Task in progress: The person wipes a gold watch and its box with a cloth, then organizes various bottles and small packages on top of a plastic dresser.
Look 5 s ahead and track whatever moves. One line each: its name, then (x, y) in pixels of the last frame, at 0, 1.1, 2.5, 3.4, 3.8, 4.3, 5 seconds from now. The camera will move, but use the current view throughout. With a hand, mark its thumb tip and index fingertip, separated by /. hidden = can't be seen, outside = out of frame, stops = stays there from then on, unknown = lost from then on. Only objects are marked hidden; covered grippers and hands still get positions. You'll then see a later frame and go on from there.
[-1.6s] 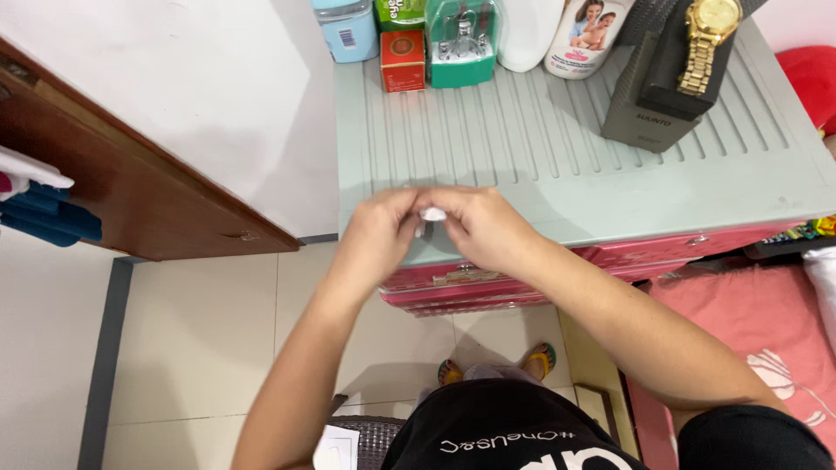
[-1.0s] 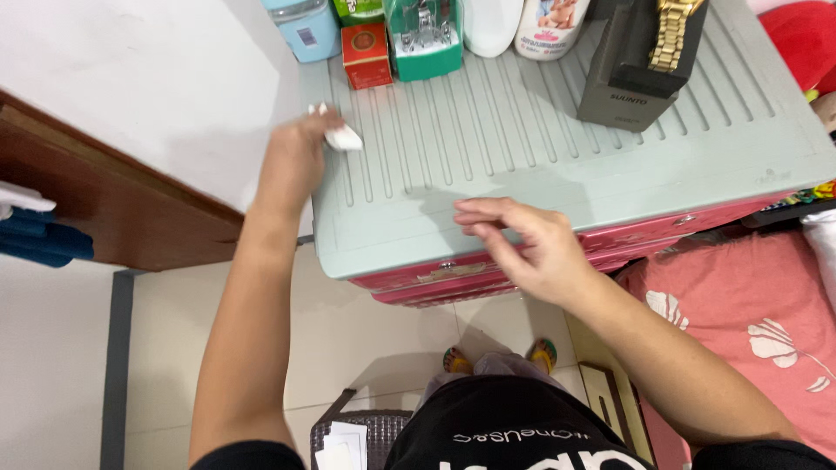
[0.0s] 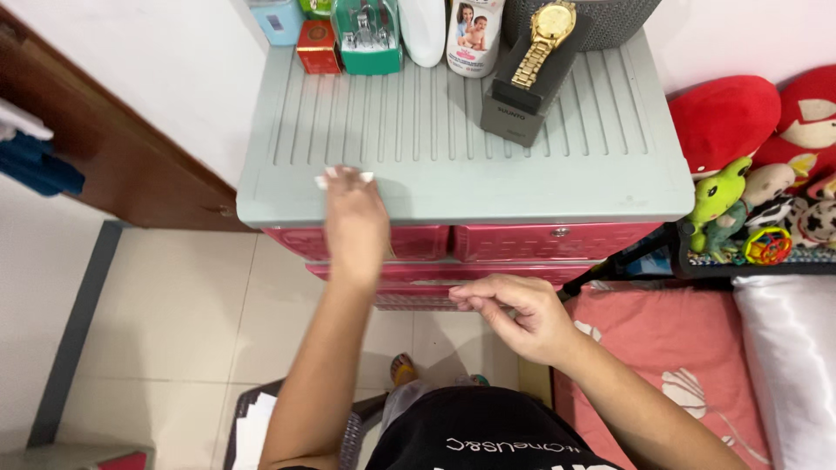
crumpled white tissue: (345, 178) (299, 147) (284, 94) (283, 53) (277, 55) (320, 139) (316, 146)
left hand: (368, 188)/(355, 171) (307, 173)/(319, 147) (268, 127)/(290, 96) (273, 66)/(292, 57) (266, 54)/(278, 45) (297, 145)/(313, 136) (302, 172)/(301, 151)
right hand: (479, 300)/(460, 290) (485, 240)/(468, 234) (373, 145)/(365, 131) (378, 182)/(366, 170) (387, 196)/(372, 180) (374, 199)/(359, 177) (334, 175)/(329, 159)

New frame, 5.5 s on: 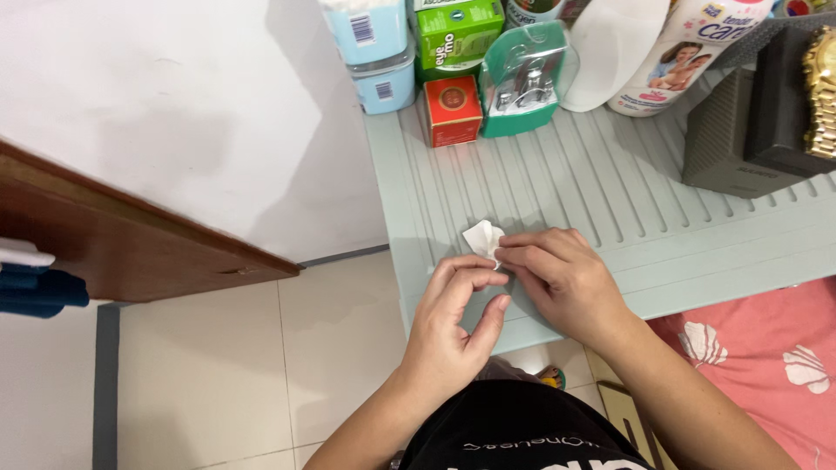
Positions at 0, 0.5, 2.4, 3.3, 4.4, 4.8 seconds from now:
crumpled white tissue: (485, 242) (499, 254) stops
small red box: (452, 110) (446, 114) (448, 28) (449, 45) (431, 91) (449, 114)
green Eye Mo box: (457, 35) (445, 39) outside outside outside outside
left hand: (502, 299)/(499, 275) (452, 145)/(428, 86) (440, 72)/(419, 1) (419, 84)/(421, 2) (418, 138)/(426, 76) (432, 155)/(443, 99)
right hand: (510, 269)/(502, 255) (473, 61)/(464, 35) outside outside outside (537, 16)/outside

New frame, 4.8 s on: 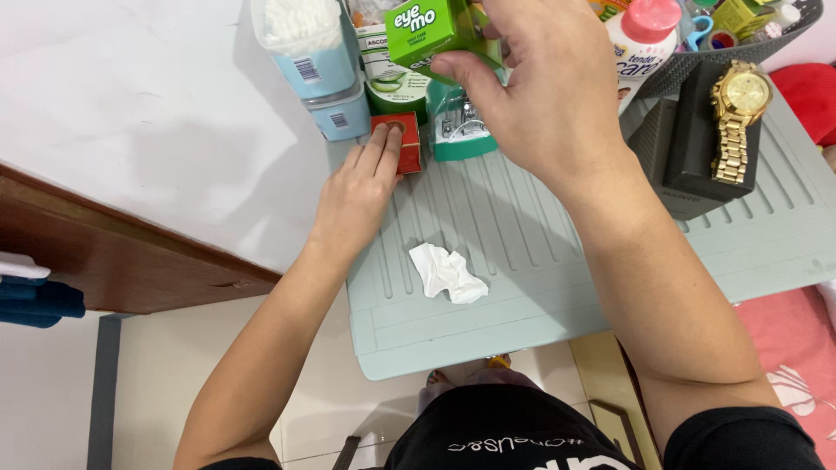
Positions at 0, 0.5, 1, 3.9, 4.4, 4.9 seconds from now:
small red box: (398, 141) (400, 137) (406, 139) (402, 56) (402, 50) (392, 66)
green Eye Mo box: (438, 34) (464, 103) (465, 224) (472, 221) stops
white and green ascorbic acid box: (375, 42) (375, 42) (375, 42) hidden hidden (349, 6)
left hand: (388, 179)/(393, 127) (398, 167)/(394, 128) (409, 170)/(387, 118) (395, 93)/(393, 51) (395, 78)/(388, 30) (388, 104)/(386, 58)
right hand: (442, 63)/(460, 5) (456, 131)/(459, 66) (469, 243)/(453, 206) unknown

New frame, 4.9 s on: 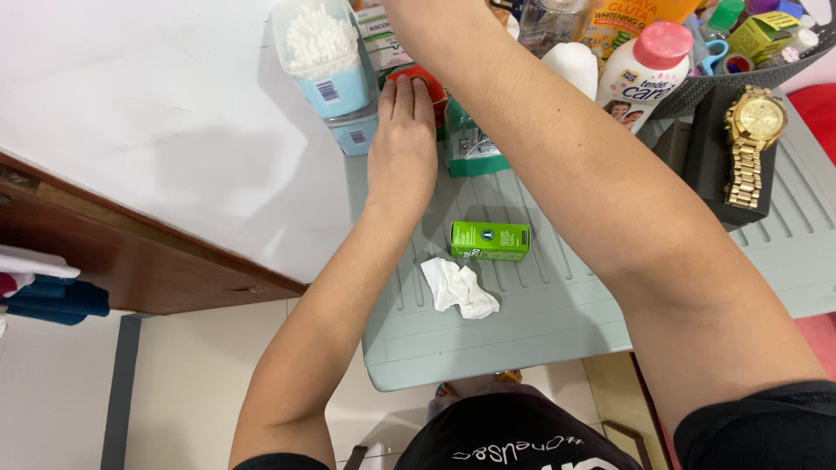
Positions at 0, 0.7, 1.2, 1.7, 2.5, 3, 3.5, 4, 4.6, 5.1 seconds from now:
small red box: (418, 89) (423, 103) (425, 94) (427, 93) (414, 164) (423, 158) (420, 159) (426, 155) stops
green Eye Mo box: (490, 240) (490, 240) (490, 240) (492, 244) (408, 82) (408, 68) (407, 85) (404, 103) (425, 101) (425, 101)
white and green ascorbic acid box: (383, 37) (395, 57) (450, 68) stops
left hand: (413, 125)/(413, 81) (409, 125)/(416, 94) (410, 123)/(423, 92) (423, 128)/(433, 78) (414, 197)/(414, 152) (426, 193)/(425, 144) (422, 192)/(421, 145) (420, 185)/(424, 145) (425, 179)/(413, 147) (366, 147)/(333, 113)
right hand: (429, 19)/(424, 7) (426, 47)/(423, 36) unknown

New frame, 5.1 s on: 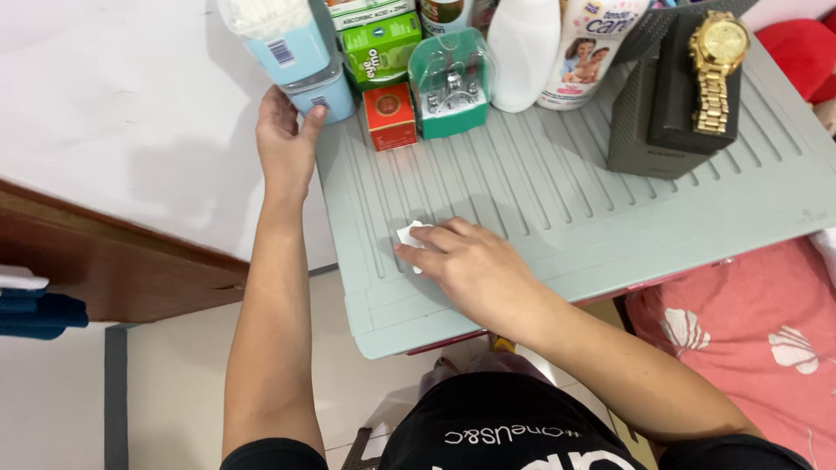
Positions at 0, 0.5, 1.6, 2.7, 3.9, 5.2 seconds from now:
crumpled white tissue: (414, 242) (453, 220) (344, 219) (443, 150) (509, 235) (530, 245)
small red box: (389, 116) (389, 116) (389, 116) (389, 116) (389, 116) (368, 119)
teal manicure kit case: (451, 86) (451, 86) (451, 86) (451, 86) (452, 82) (431, 91)
left hand: (325, 108)/(288, 76) (328, 208)/(313, 185) (314, 266)/(306, 234) (370, 265)/(345, 232) (431, 97)/(410, 34) (380, 143)/(354, 98)
right hand: (430, 275)/(403, 248) (473, 257)/(447, 234) (365, 257)/(343, 236) (470, 195)/(445, 181) (547, 271)/(521, 252) (467, 145)/(471, 82)

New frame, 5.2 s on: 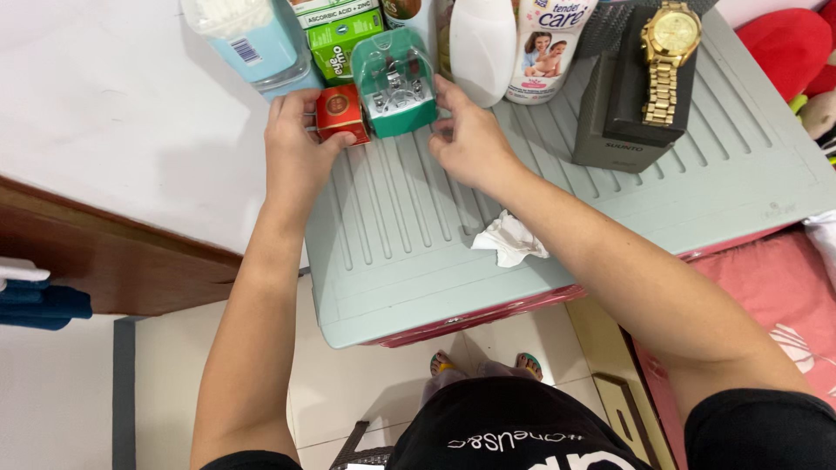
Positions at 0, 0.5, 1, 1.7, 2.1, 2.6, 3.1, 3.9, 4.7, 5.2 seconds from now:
small red box: (341, 115) (316, 115) stops
plain white bottle: (482, 47) (466, 48) (444, 41) (448, 48) (452, 46) (450, 47) (449, 20) stops
Tender Care powder bottle with pink cap: (550, 43) (550, 43) (550, 43) (534, 35) (502, 31) (505, 34) (507, 15) stops
gray woven basket of toiletries: (634, 10) (634, 10) (634, 10) (634, 10) (634, 10) (634, 10) (634, 10) (634, 10) outside outside
left hand: (350, 139)/(320, 94) (410, 54)/outside (439, 12)/outside (456, 32)/outside (462, 27)/outside (456, 38)/outside (456, 41)/outside outside outside (632, 106)/(596, 82)
right hand: (437, 139)/(440, 75) (487, 110)/(508, 62) (460, 80)/(475, 73) (502, 79)/(579, 21) (495, 77)/(534, 26) (494, 68)/(530, 38) (508, 118)/(551, 51) outside outside outside

